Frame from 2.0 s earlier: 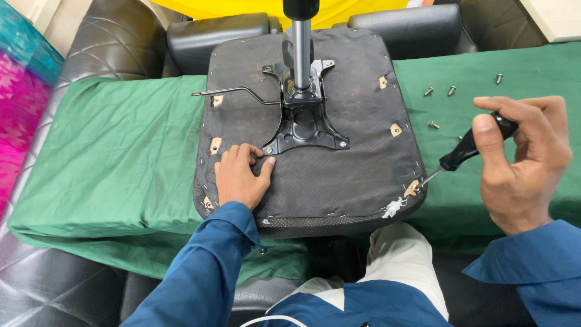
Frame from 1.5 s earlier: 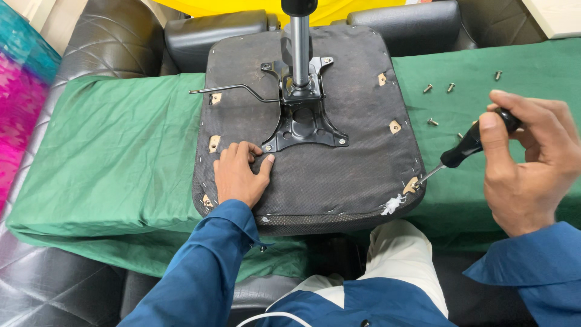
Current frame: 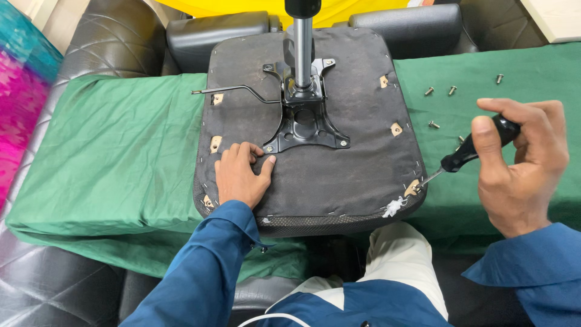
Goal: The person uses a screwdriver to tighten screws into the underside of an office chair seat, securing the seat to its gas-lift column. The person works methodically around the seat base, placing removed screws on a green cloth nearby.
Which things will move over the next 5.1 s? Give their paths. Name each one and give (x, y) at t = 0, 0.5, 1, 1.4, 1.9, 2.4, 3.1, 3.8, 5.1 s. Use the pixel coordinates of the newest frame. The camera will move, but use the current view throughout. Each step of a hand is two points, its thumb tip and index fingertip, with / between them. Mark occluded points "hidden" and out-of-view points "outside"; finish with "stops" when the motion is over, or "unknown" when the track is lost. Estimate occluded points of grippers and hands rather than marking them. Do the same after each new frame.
left hand: (273, 160)/(260, 157) (273, 161)/(260, 157) (273, 161)/(260, 157) (273, 161)/(259, 158) (273, 161)/(260, 158) (273, 162)/(260, 158) (272, 164)/(260, 159) (274, 172)/(261, 164) (272, 172)/(256, 168)
right hand: (478, 126)/(485, 107) (476, 122)/(486, 111) (476, 122)/(487, 105) (499, 132)/(492, 98) (505, 137)/(502, 96) (498, 133)/(495, 108) (512, 147)/(509, 104) (483, 137)/(479, 108) (471, 140)/(486, 120)

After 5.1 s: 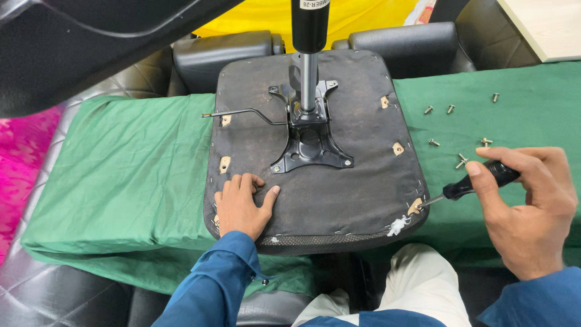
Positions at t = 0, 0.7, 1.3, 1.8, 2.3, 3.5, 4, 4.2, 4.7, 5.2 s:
right hand: (472, 166)/(485, 148) (486, 165)/(490, 151) (481, 165)/(489, 148) (475, 166)/(487, 144) (480, 166)/(487, 143) (476, 168)/(484, 145) (480, 166)/(480, 142) (479, 169)/(482, 144) (467, 169)/(473, 147) (491, 168)/(491, 145)

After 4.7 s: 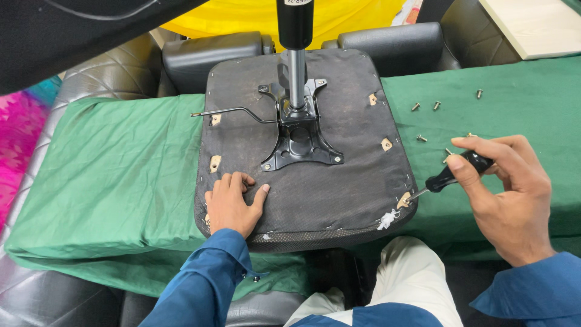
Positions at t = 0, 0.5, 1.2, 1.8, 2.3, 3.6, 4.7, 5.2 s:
black-handled screwdriver: (449, 174) (453, 169) (457, 169) (453, 171) (457, 165) (440, 165) stops
right hand: (451, 159)/(456, 137) (474, 157)/(474, 135) (471, 154)/(474, 132) (467, 154)/(470, 133) (484, 149)/(485, 120) (454, 155)/(458, 126) (458, 150)/(466, 126) (450, 149)/(460, 130)

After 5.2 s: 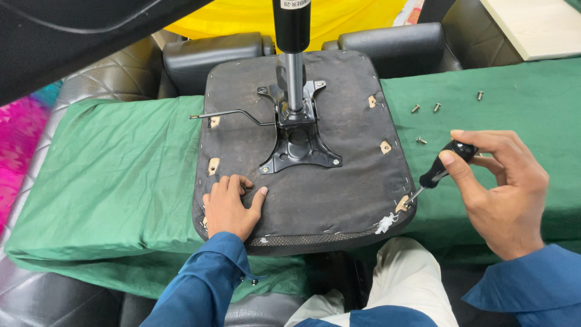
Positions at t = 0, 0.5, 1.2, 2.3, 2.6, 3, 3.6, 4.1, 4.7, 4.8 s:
black-handled screwdriver: (439, 169) (475, 158) (437, 153) (420, 171) stops
small silver screw: hidden hidden (481, 153) hidden hidden (443, 145) (392, 144) stops
right hand: (447, 156)/(457, 138) (502, 137)/(523, 124) (440, 168)/(460, 168) (469, 168)/(476, 157) (475, 170)/(477, 167) (448, 140)/(450, 132) (393, 142)/(397, 133) (394, 144)/(397, 135) (388, 146)/(394, 142) (388, 146)/(393, 140)

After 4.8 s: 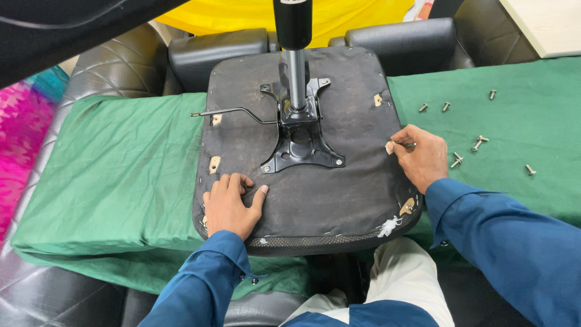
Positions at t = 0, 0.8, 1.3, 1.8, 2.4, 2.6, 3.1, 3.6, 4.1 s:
black-handled screwdriver: (423, 170) (423, 170) (417, 167) (469, 126) (452, 105) (451, 104) (435, 102) stops
right hand: (390, 144)/(395, 138) (426, 159)/(437, 150) (427, 183)/(439, 172) (486, 113)/(511, 101) (474, 85)/(498, 61) (470, 86)/(492, 63) (438, 86)/(459, 54) (428, 81)/(446, 48) (432, 75)/(444, 47)

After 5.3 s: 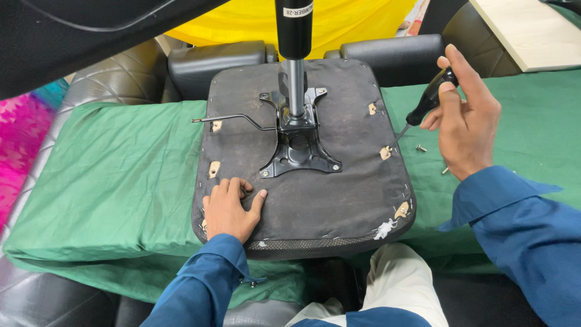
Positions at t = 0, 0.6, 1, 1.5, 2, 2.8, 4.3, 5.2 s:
right hand: (441, 86)/(445, 54) (434, 85)/(440, 56) (441, 81)/(439, 58) (436, 81)/(437, 56) (432, 85)/(435, 59) (423, 88)/(430, 63) (433, 83)/(433, 61) (420, 88)/(427, 63)

